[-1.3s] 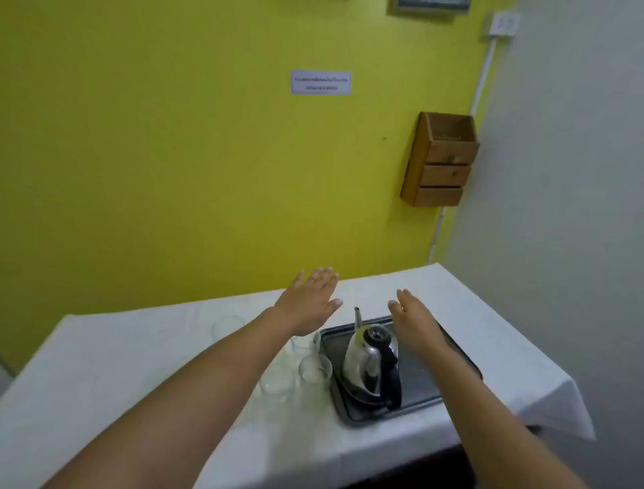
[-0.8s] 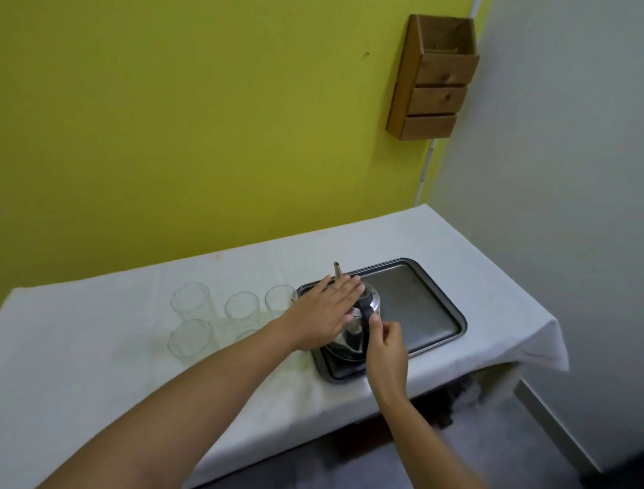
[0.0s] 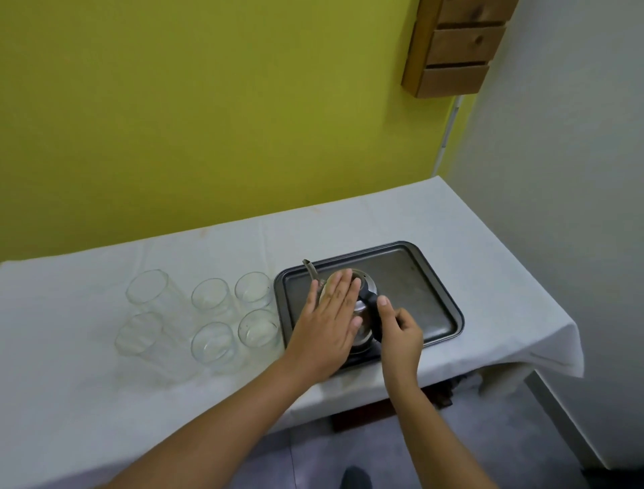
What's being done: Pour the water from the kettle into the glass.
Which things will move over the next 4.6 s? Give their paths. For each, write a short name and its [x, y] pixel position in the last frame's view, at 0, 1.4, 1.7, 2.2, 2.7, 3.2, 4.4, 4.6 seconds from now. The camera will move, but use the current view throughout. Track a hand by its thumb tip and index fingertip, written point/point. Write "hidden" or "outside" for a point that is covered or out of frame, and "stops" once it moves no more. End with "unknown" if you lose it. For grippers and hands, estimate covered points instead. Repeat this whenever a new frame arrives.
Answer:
steel kettle with black handle: [348, 311] [227, 289] [225, 291] [210, 292] [211, 284] [220, 277] [217, 259] [216, 256]
left hand: [357, 314]/[353, 279] [205, 275]/[181, 235] [198, 275]/[176, 242] [177, 285]/[158, 245] [176, 277]/[154, 243] [188, 271]/[161, 242] [193, 259]/[155, 239] [191, 257]/[152, 239]
right hand: [382, 298]/[385, 329] [219, 229]/[254, 258] [200, 232]/[239, 255] [187, 229]/[230, 252] [186, 224]/[232, 244] [181, 219]/[235, 236] [173, 208]/[224, 220] [168, 209]/[220, 219]

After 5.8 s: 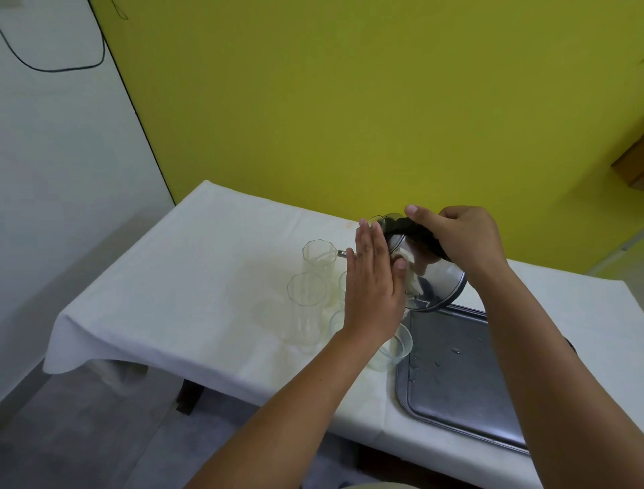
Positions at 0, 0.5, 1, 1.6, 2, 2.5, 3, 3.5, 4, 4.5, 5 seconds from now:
steel kettle with black handle: [417, 264] [416, 275] [448, 292] [452, 318] [443, 321] [450, 329] [485, 333] [495, 343] [502, 338] [511, 341] [507, 355]
left hand: [399, 256]/[372, 222] [417, 265]/[401, 226] [445, 279]/[427, 236] [438, 306]/[417, 261] [425, 309]/[406, 267] [437, 309]/[431, 266] [486, 321]/[479, 272] [471, 329]/[460, 283] [479, 329]/[457, 285] [488, 331]/[466, 286] [503, 342]/[494, 296]
right hand: [408, 205]/[447, 236] [441, 223]/[440, 255] [473, 229]/[477, 267] [458, 253]/[485, 299] [448, 260]/[470, 302] [474, 266]/[494, 312] [531, 282]/[520, 306] [507, 280]/[530, 329] [505, 274]/[526, 317] [513, 276]/[534, 318] [542, 310]/[558, 350]

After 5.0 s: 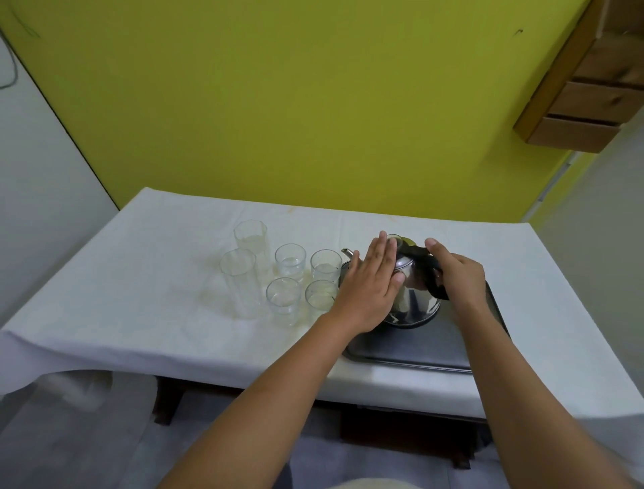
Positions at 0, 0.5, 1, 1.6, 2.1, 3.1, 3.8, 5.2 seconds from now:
steel kettle with black handle: [406, 283] [381, 255] [320, 262] [298, 265] [289, 262] [304, 246] [307, 240] [304, 228]
left hand: [400, 273]/[391, 238] [384, 240]/[368, 199] [310, 245]/[288, 211] [281, 250]/[259, 224] [272, 251]/[247, 222] [288, 240]/[252, 219] [290, 237]/[253, 218] [289, 231]/[249, 215]
right hand: [426, 241]/[442, 271] [411, 200]/[411, 235] [326, 201]/[346, 229] [286, 203]/[325, 229] [277, 198]/[318, 223] [277, 190]/[319, 208] [273, 188]/[318, 204] [265, 182]/[306, 195]

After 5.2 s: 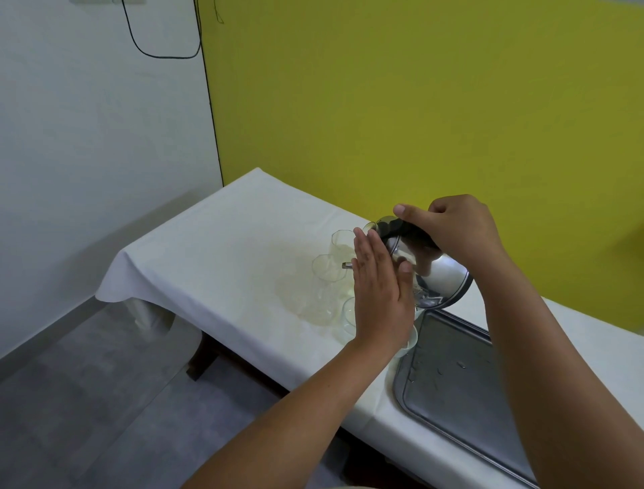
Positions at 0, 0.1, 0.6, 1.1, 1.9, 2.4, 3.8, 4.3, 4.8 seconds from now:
steel kettle with black handle: [420, 263] [420, 264] [420, 271] [425, 277] [438, 299] [454, 339] [451, 356] [461, 359] [501, 386]
left hand: [403, 261]/[368, 231] [404, 262]/[368, 233] [404, 266]/[372, 234] [407, 273]/[377, 238] [433, 286]/[418, 243] [432, 323]/[412, 277] [427, 342]/[413, 295] [462, 347]/[456, 294] [500, 369]/[474, 312]
right hand: [396, 205]/[432, 231] [397, 205]/[434, 232] [403, 211]/[445, 239] [409, 215]/[449, 244] [460, 239]/[467, 278] [449, 262]/[488, 306] [451, 284]/[488, 332] [504, 301]/[504, 337] [519, 312]/[551, 363]

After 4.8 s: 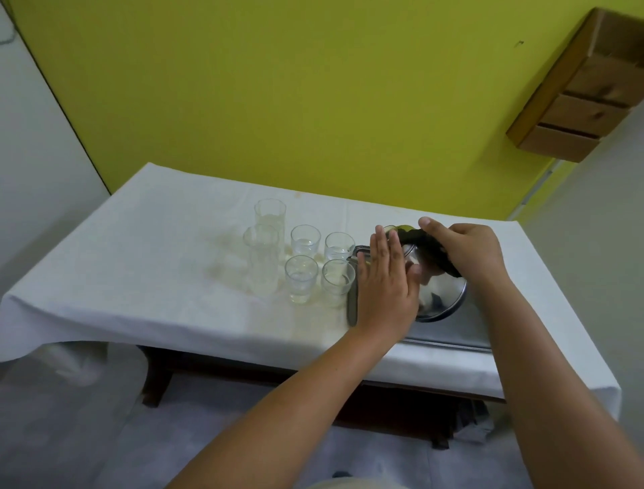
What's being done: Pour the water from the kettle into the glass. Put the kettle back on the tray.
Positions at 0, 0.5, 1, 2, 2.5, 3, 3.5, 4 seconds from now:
steel kettle with black handle: [421, 276] [419, 266] [417, 259] [417, 261] [423, 269] [425, 294] [411, 285] [406, 285]
left hand: [416, 262]/[389, 229] [410, 260]/[371, 237] [414, 254]/[368, 236] [415, 263]/[367, 246] [419, 271]/[373, 246] [423, 284]/[408, 246] [415, 278]/[420, 244] [404, 289]/[418, 258]
right hand: [419, 217]/[448, 247] [397, 215]/[431, 237] [390, 211]/[420, 231] [384, 219]/[417, 231] [398, 222]/[428, 244] [440, 246]/[451, 287] [448, 266]/[441, 301] [437, 287]/[414, 310]

